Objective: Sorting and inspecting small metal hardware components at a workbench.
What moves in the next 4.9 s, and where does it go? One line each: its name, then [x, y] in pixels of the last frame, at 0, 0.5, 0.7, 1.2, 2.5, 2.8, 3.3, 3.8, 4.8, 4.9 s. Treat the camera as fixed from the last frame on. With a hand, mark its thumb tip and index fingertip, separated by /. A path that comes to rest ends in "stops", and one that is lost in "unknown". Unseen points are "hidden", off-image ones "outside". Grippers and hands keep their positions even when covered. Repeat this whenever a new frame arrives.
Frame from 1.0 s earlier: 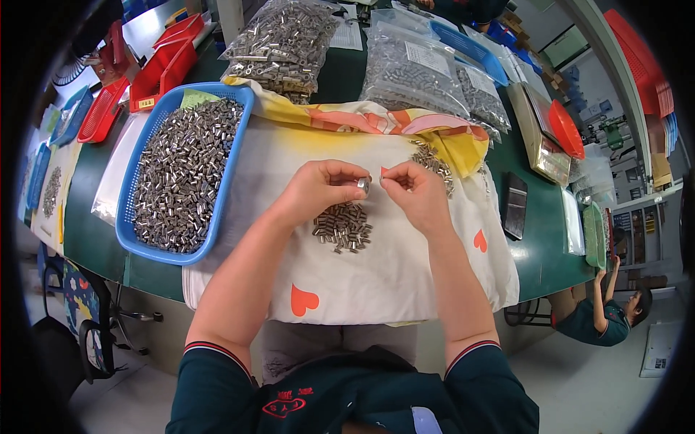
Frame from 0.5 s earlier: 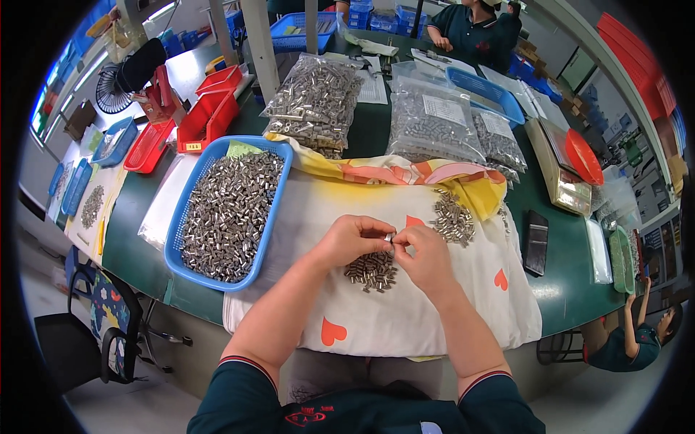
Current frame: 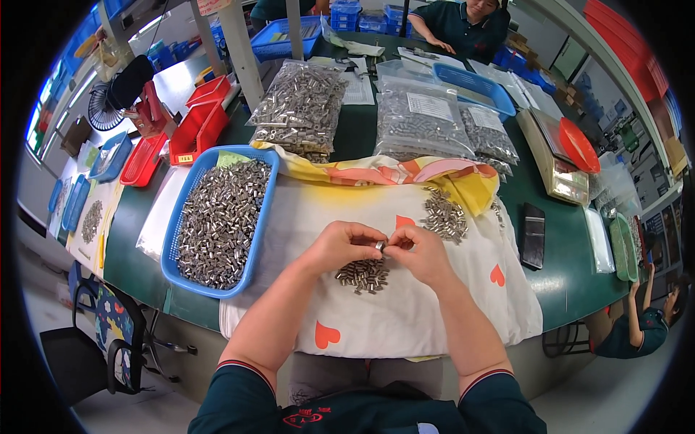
silver metal ring gauge: [379, 247] [373, 226] [379, 231] [379, 227] [382, 237] [379, 240] [382, 241] [380, 235] stops
left hand: [377, 253]/[383, 240] [371, 235]/[376, 221] [376, 238]/[381, 224] [376, 235]/[381, 222] [381, 245]/[386, 230] [376, 248]/[380, 233] [378, 249]/[384, 236] [377, 242]/[381, 227] stops
right hand: [390, 251]/[392, 245] [432, 184]/[434, 181] [429, 186]/[428, 187] [432, 185]/[433, 184] [392, 246]/[394, 239] [396, 244]/[397, 236] [424, 221]/[425, 217] [394, 241]/[394, 233] [427, 228]/[428, 225] [426, 227]/[427, 225]

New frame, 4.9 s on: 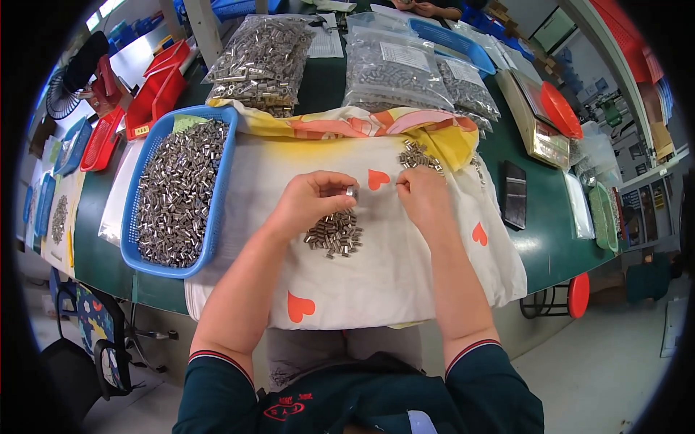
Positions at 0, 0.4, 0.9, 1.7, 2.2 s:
small metal sleeve: [396, 184] [361, 197] [358, 200] hidden hidden
right hand: [401, 184]/[403, 182] [367, 203]/[368, 198] [367, 203]/[367, 197] [402, 180]/[402, 178] [387, 183]/[385, 180]

